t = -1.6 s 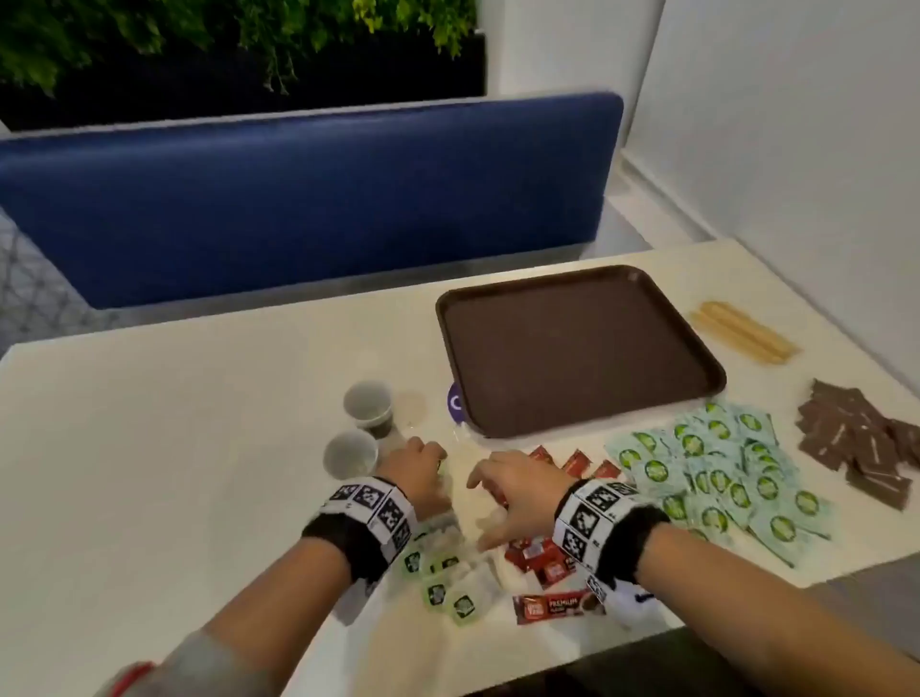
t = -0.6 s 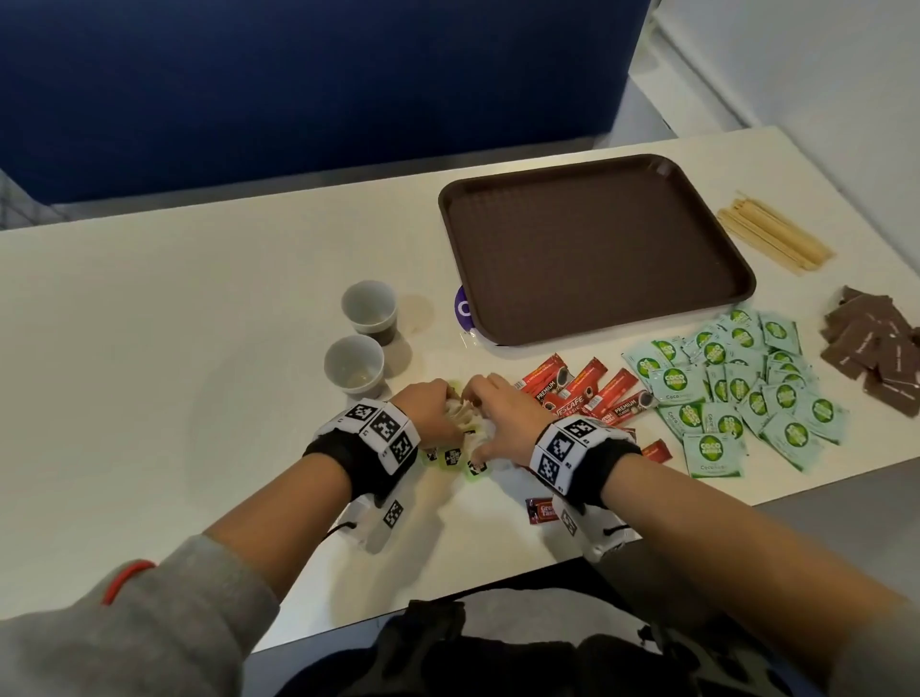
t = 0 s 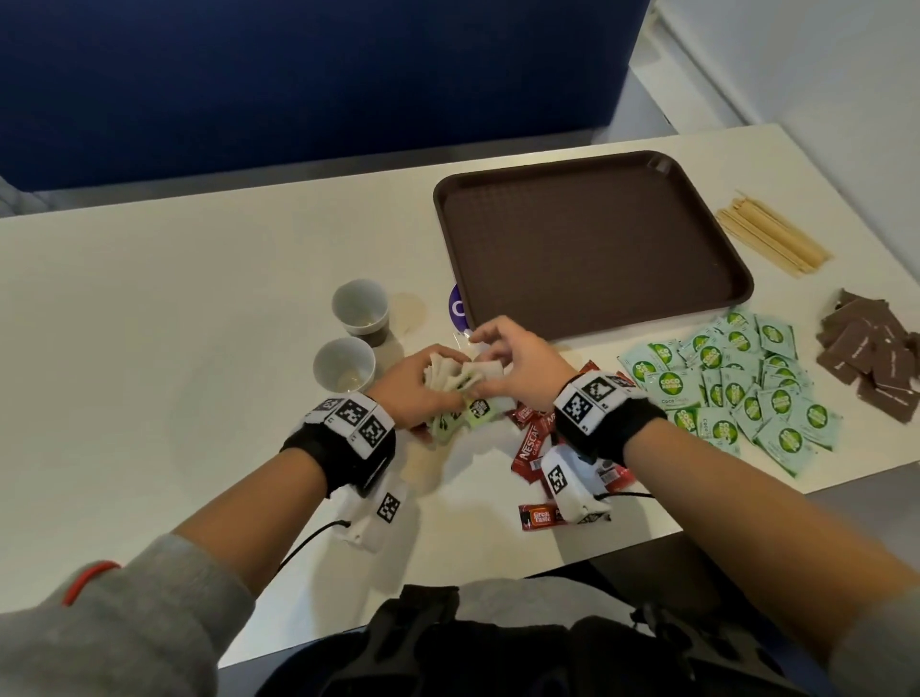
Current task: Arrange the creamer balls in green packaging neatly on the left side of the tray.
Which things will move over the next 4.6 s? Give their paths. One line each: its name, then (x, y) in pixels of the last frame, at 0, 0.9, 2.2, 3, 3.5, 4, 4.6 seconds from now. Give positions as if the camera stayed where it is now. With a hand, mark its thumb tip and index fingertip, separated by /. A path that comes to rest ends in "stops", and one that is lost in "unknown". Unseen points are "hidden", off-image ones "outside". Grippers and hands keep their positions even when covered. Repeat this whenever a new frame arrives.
bunch of white sachets with green tags: (460, 388) (490, 260) (453, 178) (441, 171) stops
white sachet with green tag: hidden (546, 286) (482, 178) (456, 173) (455, 172) (458, 157) (458, 157)
left hand: (469, 401)/(468, 365) (498, 276)/(477, 250) (462, 193)/(435, 179) (455, 186)/(424, 178) (454, 194)/(427, 186) (461, 187)/(428, 183) (454, 175)/(438, 174)
right hand: (467, 397)/(470, 343) (528, 278)/(526, 253) (483, 184)/(482, 186) (460, 190)/(466, 180) (468, 189)/(468, 175) (455, 167)/(460, 177) (467, 185)/(457, 178)

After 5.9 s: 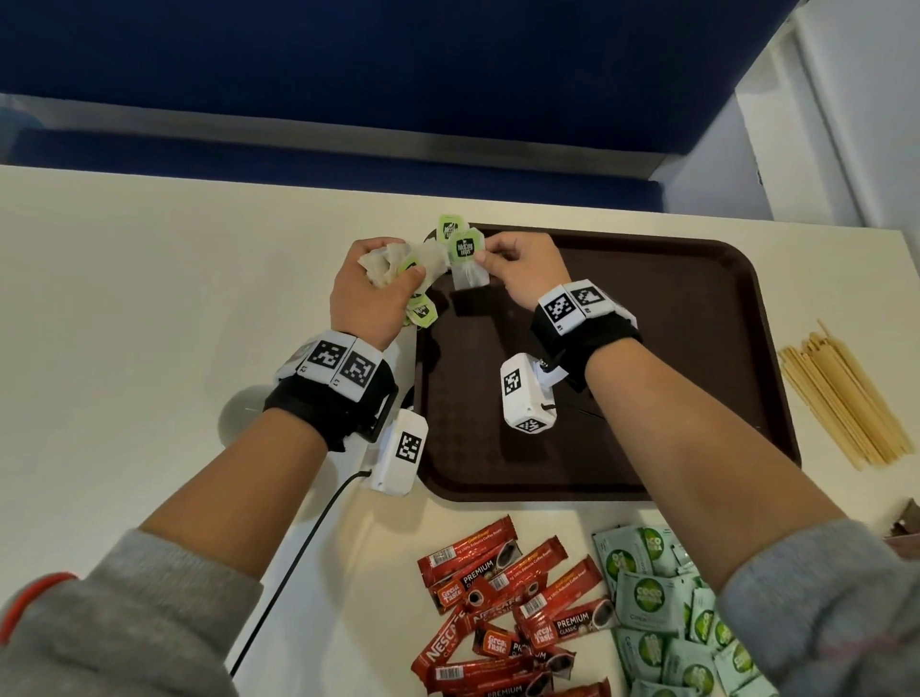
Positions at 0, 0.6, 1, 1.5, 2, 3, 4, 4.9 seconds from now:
white sachet with green tag: (467, 256) (453, 252) (454, 251) stops
left hand: (426, 265)/(406, 244) (426, 259)/(407, 238) (426, 262)/(406, 241) (428, 264)/(408, 243) (434, 272)/(406, 251) (436, 279)/(414, 259) (428, 278)/(405, 262) (438, 285)/(414, 267)
right hand: (473, 252)/(468, 255) (457, 256)/(464, 253) (460, 260)/(472, 251) (461, 265)/(468, 245) (446, 241)/(450, 239) (440, 271)/(443, 273) (460, 281)/(469, 277) (461, 263)/(475, 259)

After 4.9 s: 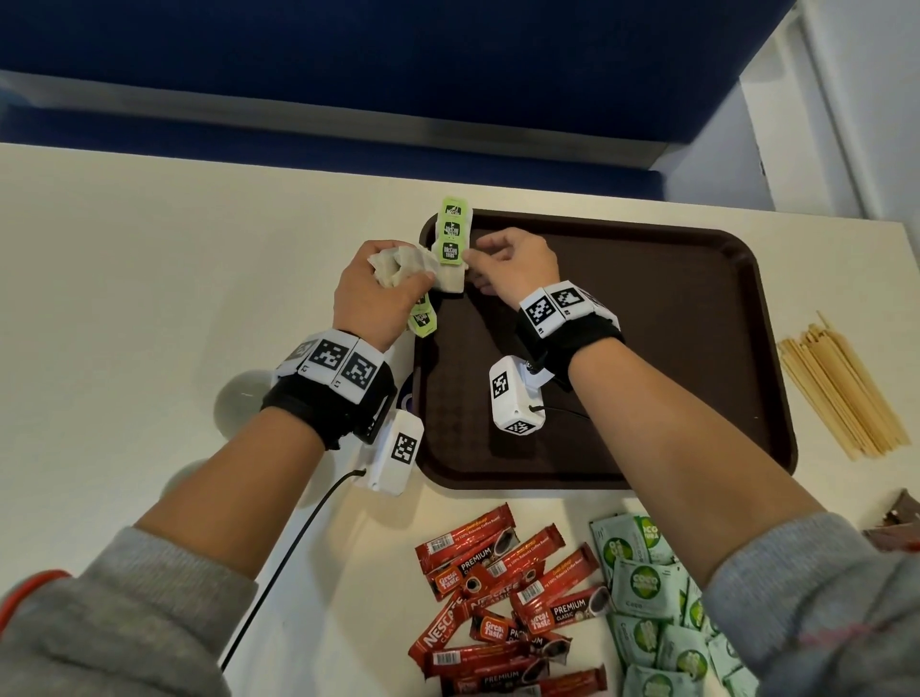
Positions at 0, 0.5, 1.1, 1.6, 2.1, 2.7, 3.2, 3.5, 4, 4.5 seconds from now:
bunch of white sachets with green tags: (405, 270) (422, 283) (426, 286) (406, 288) (394, 289) (395, 292) (395, 291) (397, 292) (411, 301) (397, 306)
left hand: (438, 270)/(413, 252) (453, 281)/(432, 259) (459, 294)/(444, 264) (432, 292)/(423, 269) (414, 287)/(398, 267) (415, 288)/(397, 269) (415, 291)/(399, 270) (419, 290)/(399, 268) (455, 311)/(417, 281) (440, 307)/(418, 282)
right hand: (461, 250)/(475, 245) (450, 263)/(441, 247) (455, 257)/(446, 258) (436, 279)/(438, 277) (454, 283)/(454, 286) (447, 288)/(464, 280) (448, 299)/(462, 279) (456, 293)/(469, 277) (414, 304)/(421, 296) (455, 286)/(453, 260)

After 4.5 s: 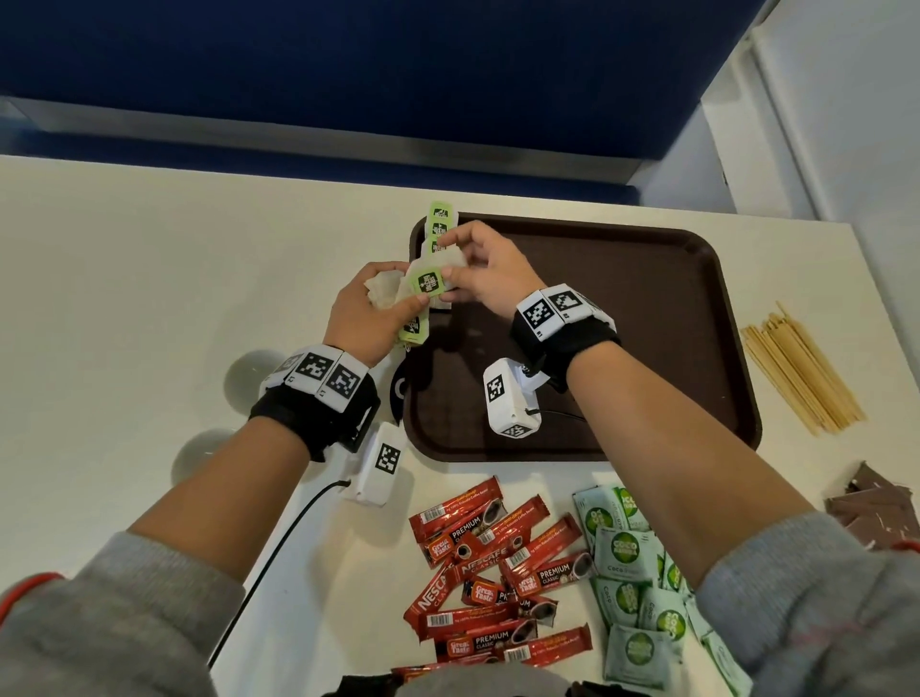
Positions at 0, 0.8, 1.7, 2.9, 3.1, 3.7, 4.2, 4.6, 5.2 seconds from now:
bunch of white sachets with green tags: (391, 293) (382, 297) (383, 300) (398, 304) (402, 306) (388, 304) (381, 309) (380, 311) (404, 320)
white sachet with green tag: (433, 276) (445, 300) (435, 296) stops
white sachet with green tag: hidden hidden hidden (425, 331) (428, 331) (431, 304) (439, 322) stops
left hand: (429, 293)/(409, 271) (400, 288)/(396, 275) (402, 291)/(397, 279) (443, 311)/(415, 287) (447, 309)/(422, 295) (428, 312)/(405, 295) (413, 315)/(396, 300) (411, 318)/(396, 302) (430, 325)/(419, 308)
right hand: (443, 276)/(440, 252) (445, 299)/(454, 296) (436, 304)/(454, 281) (424, 301)/(426, 304) (433, 306)/(433, 305) (439, 320)/(438, 316) (444, 324)/(447, 323) (442, 325)/(452, 321) (445, 321)/(456, 300)

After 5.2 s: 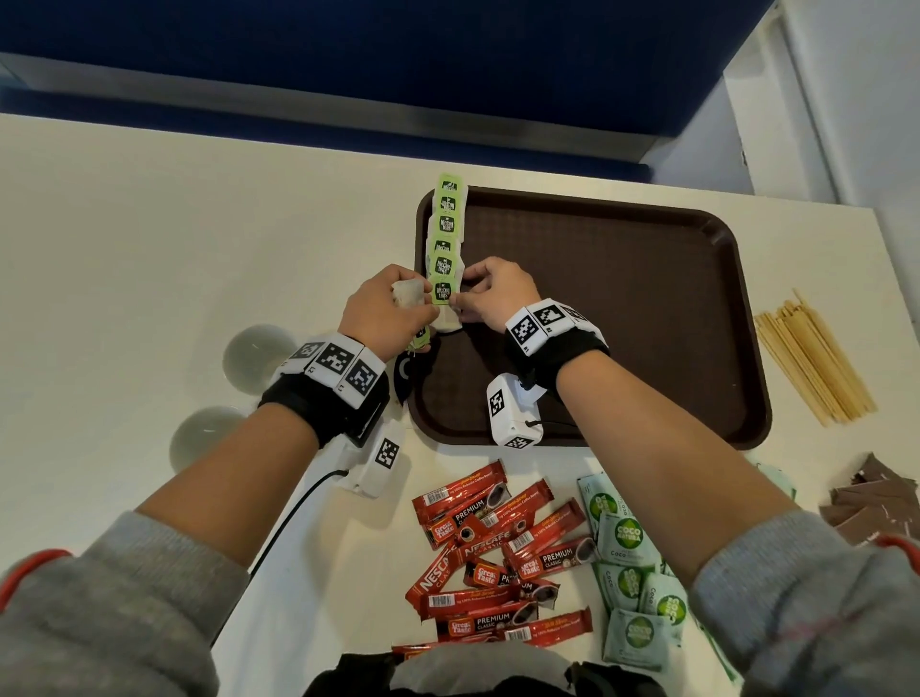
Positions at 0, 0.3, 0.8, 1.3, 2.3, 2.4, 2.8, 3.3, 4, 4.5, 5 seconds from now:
bunch of white sachets with green tags: (410, 297) (410, 296) (413, 295) (410, 292) (394, 297) (395, 297) (397, 299) (382, 296) (384, 297) (407, 300) (403, 309)
white sachet with green tag: hidden hidden hidden hidden (444, 296) (443, 304) (442, 311) (443, 320) stops
left hand: (437, 304)/(426, 285) (436, 304)/(426, 286) (438, 303)/(430, 283) (454, 303)/(419, 275) (433, 287)/(423, 287) (433, 291)/(429, 287) (442, 295)/(436, 282) (423, 282)/(416, 283) (418, 300)/(413, 281) (437, 318)/(412, 266) (451, 318)/(430, 283)
right hand: (451, 300)/(463, 278) (450, 297)/(457, 278) (455, 310)/(460, 279) (435, 275)/(446, 275) (450, 304)/(448, 292) (444, 315)/(443, 305) (444, 311)/(448, 304) (451, 319)/(456, 314) (453, 330)/(457, 306) (425, 286)/(433, 280) (433, 302)/(443, 279)

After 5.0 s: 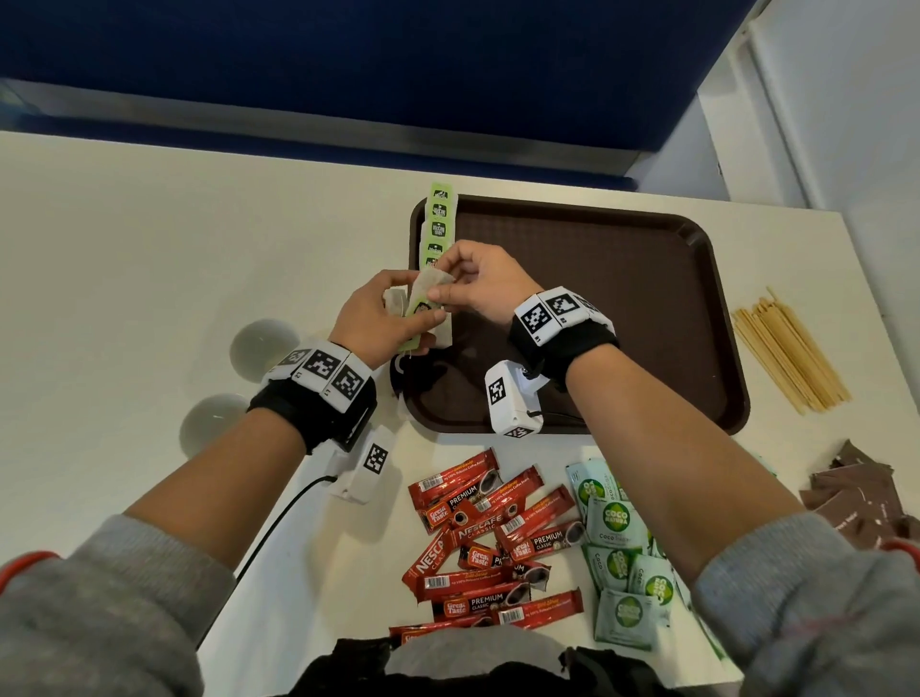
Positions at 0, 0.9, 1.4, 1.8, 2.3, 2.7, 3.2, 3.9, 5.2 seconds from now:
bunch of white sachets with green tags: (398, 305) (390, 304) (388, 317) (385, 318) (393, 318) hidden hidden hidden hidden
white sachet with green tag: (428, 293) (435, 305) (438, 337) stops
white sachet with green tag: hidden hidden hidden hidden hidden (418, 331) (416, 303) (440, 340) (436, 358)
left hand: (443, 312)/(424, 281) (426, 300)/(425, 290) (419, 313)/(420, 303) (420, 313)/(419, 304) (412, 326)/(414, 294) (434, 339)/(407, 275) (436, 317)/(418, 305) (428, 330)/(423, 335) (417, 360)/(421, 311)
right hand: (426, 297)/(435, 276) (436, 306)/(438, 300) (443, 333)/(442, 333) (443, 333)/(447, 320) (442, 335)/(445, 317) (411, 306)/(416, 297) (429, 299)/(433, 292) (439, 337)/(445, 335) (437, 333)/(448, 321)

